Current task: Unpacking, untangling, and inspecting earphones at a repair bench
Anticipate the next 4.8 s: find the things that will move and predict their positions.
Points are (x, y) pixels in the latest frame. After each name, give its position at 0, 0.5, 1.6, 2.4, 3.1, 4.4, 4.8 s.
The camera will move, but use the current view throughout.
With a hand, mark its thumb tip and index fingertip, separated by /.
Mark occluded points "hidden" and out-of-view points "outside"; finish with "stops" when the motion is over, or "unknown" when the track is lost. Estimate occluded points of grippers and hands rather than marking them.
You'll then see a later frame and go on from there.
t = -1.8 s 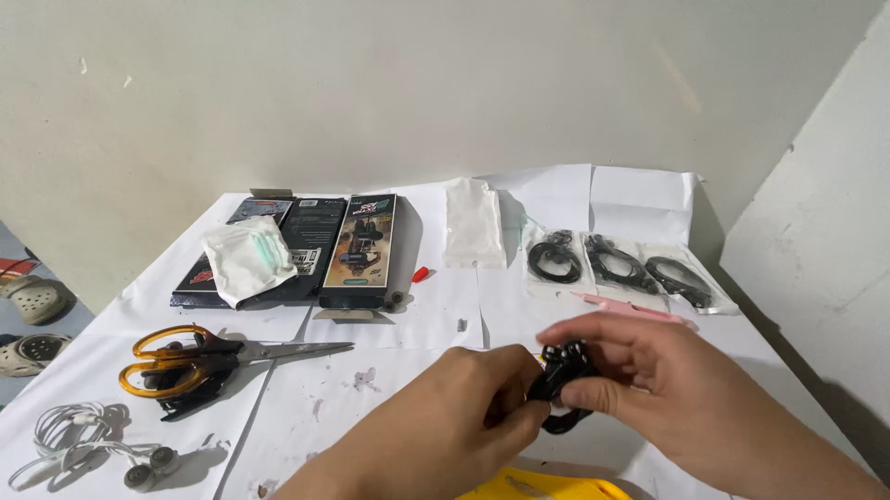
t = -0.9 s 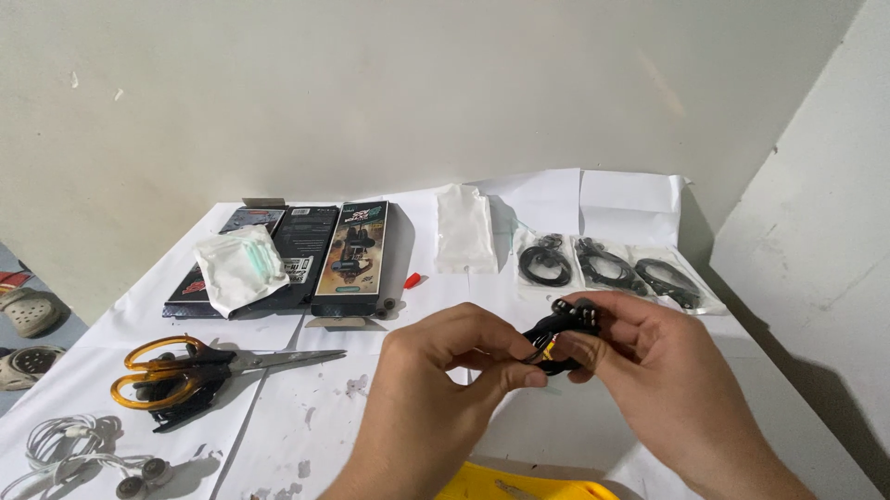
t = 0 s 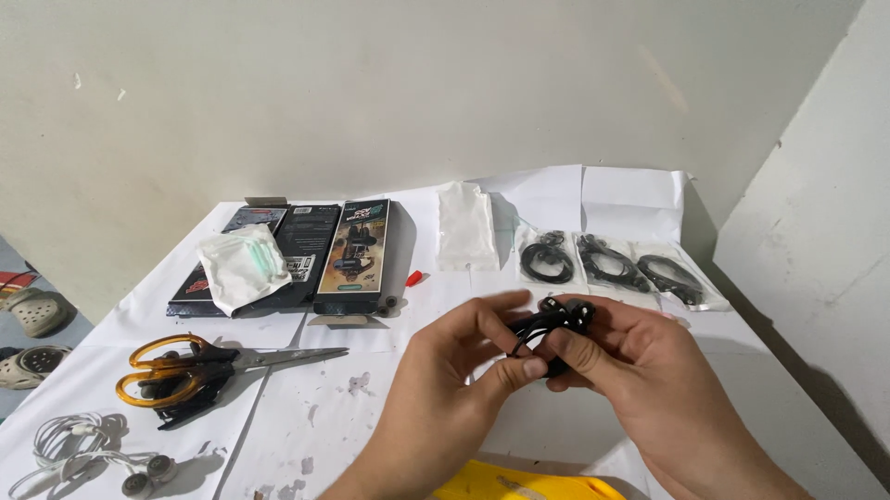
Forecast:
black wired earphones: (551, 333) (552, 339) (595, 313) (535, 362) (543, 358) (517, 342) (467, 298)
left hand: (541, 364)/(506, 361) (551, 379)/(545, 333) (454, 391)/(491, 382) (517, 370)/(527, 323) (546, 389)/(528, 385) (518, 336)/(497, 358) (461, 284)/(447, 318)
right hand: (549, 335)/(535, 318) (572, 327)/(562, 328) (610, 314)/(595, 300) (532, 372)/(517, 334) (571, 386)/(564, 336) (539, 392)/(515, 347) (546, 368)/(536, 370)

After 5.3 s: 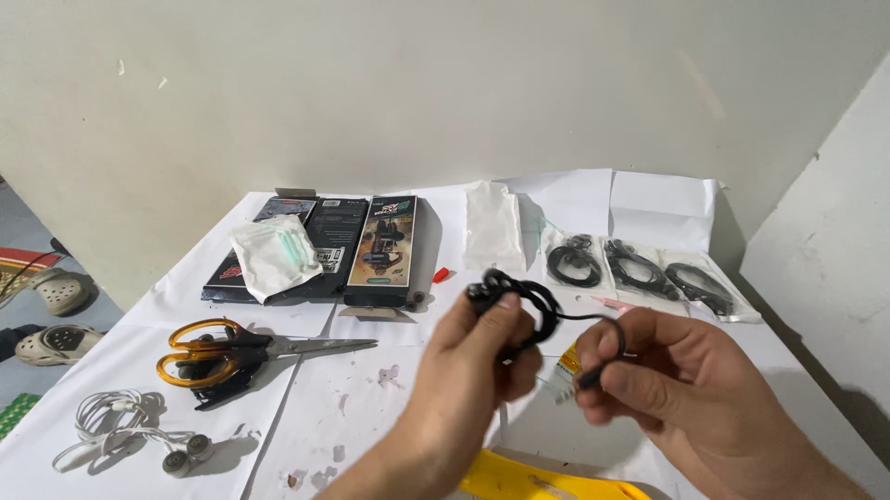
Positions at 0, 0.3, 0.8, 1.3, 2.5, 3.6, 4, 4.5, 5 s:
black wired earphones: (517, 310) (548, 326) (561, 327) (554, 336) (617, 299) (602, 379) (587, 371) (568, 376) (560, 378)
left hand: (514, 299)/(506, 318) (542, 319)/(553, 340) (527, 307)/(584, 324) (553, 336)/(557, 304) (514, 320)/(505, 312) (601, 382)/(610, 386) (556, 374)/(573, 365) (563, 392)/(546, 353) (562, 382)/(562, 373)
right hand: (605, 376)/(601, 359) (588, 357)/(602, 335) (574, 347)/(591, 348) (570, 357)/(585, 347) (640, 306)/(632, 293) (578, 359)/(565, 362) (585, 350)/(546, 353) (559, 374)/(538, 337) (557, 392)/(543, 345)

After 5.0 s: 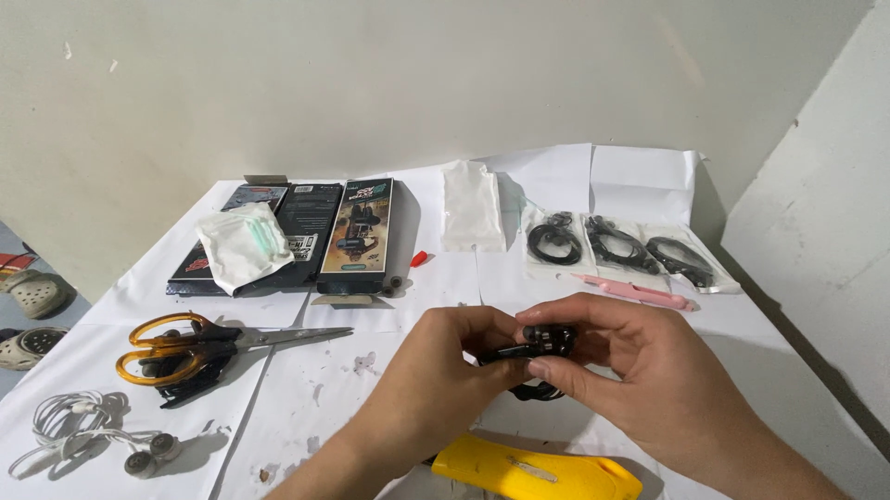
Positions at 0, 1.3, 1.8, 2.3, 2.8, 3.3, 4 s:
black wired earphones: (537, 357) (533, 329) (534, 325) (549, 325) (563, 344) (583, 347) (624, 290)
left hand: (539, 362)/(539, 352) (496, 303)/(490, 286) (479, 289)/(445, 287) (530, 327)/(499, 300) (529, 348)/(525, 328) (555, 366)/(533, 332) (297, 187)/(294, 183)
right hand: (534, 371)/(519, 325) (544, 345)/(521, 334) (548, 347)/(525, 330) (562, 324)/(555, 307) (548, 352)/(533, 348) (561, 351)/(552, 370) (612, 273)/(595, 271)

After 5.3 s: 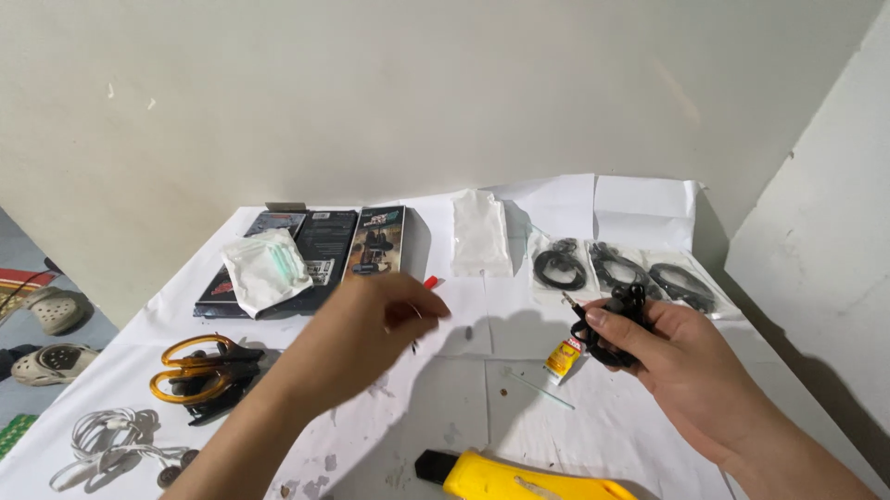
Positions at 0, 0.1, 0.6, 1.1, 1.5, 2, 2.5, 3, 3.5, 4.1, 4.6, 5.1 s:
black wired earphones: (613, 328) (612, 327) (608, 328) (609, 332) (662, 299) (566, 369) (554, 388) (562, 387) (551, 389) (537, 384) stops
black twist tie: (414, 342) (412, 335) (436, 349) (441, 338) (431, 309) (511, 360) hidden hidden hidden hidden hidden hidden
left hand: (431, 323)/(445, 321) (425, 312)/(444, 306) (457, 323)/(465, 321) (440, 315)/(455, 306) (422, 288)/(436, 282) (497, 335)/(509, 337) (527, 358)/(532, 364) (539, 367)/(545, 346) (559, 398)/(546, 336) (545, 387)/(531, 326) (544, 380)/(521, 344) (550, 374)/(532, 360)
right hand: (599, 318)/(579, 308) (597, 316)/(578, 308) (595, 320)/(575, 311) (593, 325)/(578, 312) (649, 282)/(641, 289) (552, 364)/(540, 356) (545, 383)/(538, 373) (553, 378)/(549, 370) (542, 375)/(550, 366) (550, 372)/(544, 364) (547, 368)/(538, 349) (547, 372)/(544, 364)

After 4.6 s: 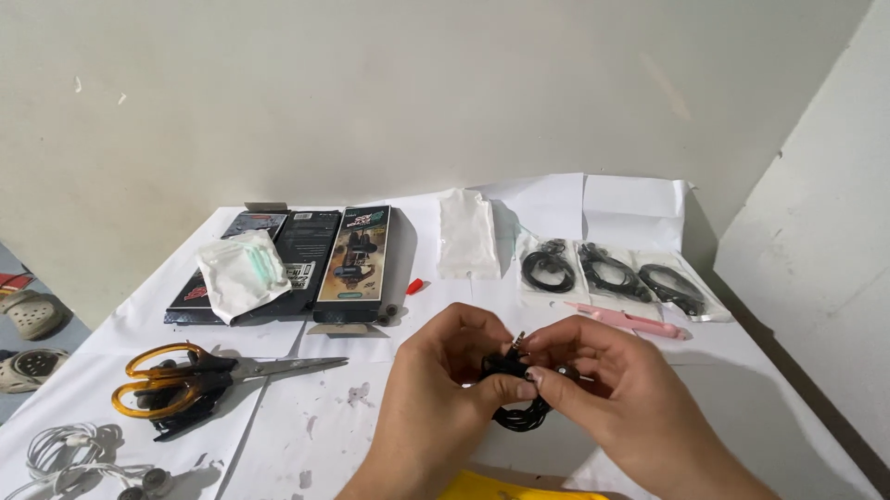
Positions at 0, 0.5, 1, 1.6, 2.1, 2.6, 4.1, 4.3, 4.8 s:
black wired earphones: (519, 389) (516, 390) (517, 404) (525, 406) (529, 405) (529, 385) (534, 401) (532, 388) (543, 377)
left hand: (529, 388)/(506, 350) (536, 382)/(517, 367) (536, 403)/(515, 389) (537, 378)/(520, 367) (530, 371)/(522, 361) (531, 373)/(520, 357) (522, 368)/(517, 347) (520, 368)/(527, 340) (534, 407)/(559, 346)
right hand: (533, 374)/(524, 355) (533, 379)/(530, 370) (528, 383)/(525, 386) (542, 371)/(537, 388) (545, 368)/(541, 388) (549, 371)/(543, 386) (550, 357)/(548, 373) (554, 351)/(549, 359) (564, 345)/(553, 366)

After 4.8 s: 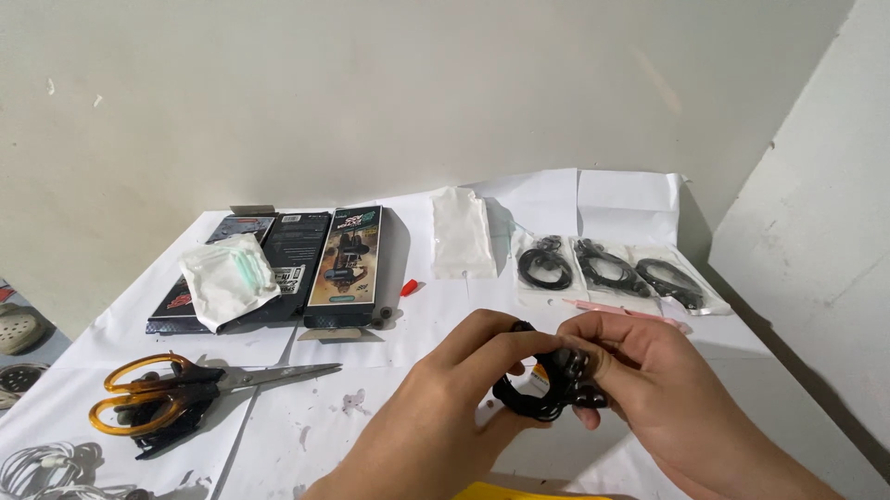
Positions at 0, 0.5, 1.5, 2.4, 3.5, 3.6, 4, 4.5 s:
black wired earphones: (542, 376) (524, 358) (524, 361) (522, 367) (533, 355) (532, 357) (534, 360) (519, 361)
left hand: (534, 408)/(559, 344) (532, 365)/(537, 376) (534, 358)/(526, 335) (529, 362)/(524, 340) (559, 433)/(522, 301) (530, 421)/(514, 292) (516, 374)/(541, 340) (520, 352)/(514, 329)
right hand: (563, 343)/(552, 365) (557, 343)/(548, 355) (571, 338)/(566, 348) (560, 347)/(558, 372) (574, 335)/(562, 348) (566, 334)/(553, 350) (563, 336)/(556, 355) (563, 337)/(554, 359)

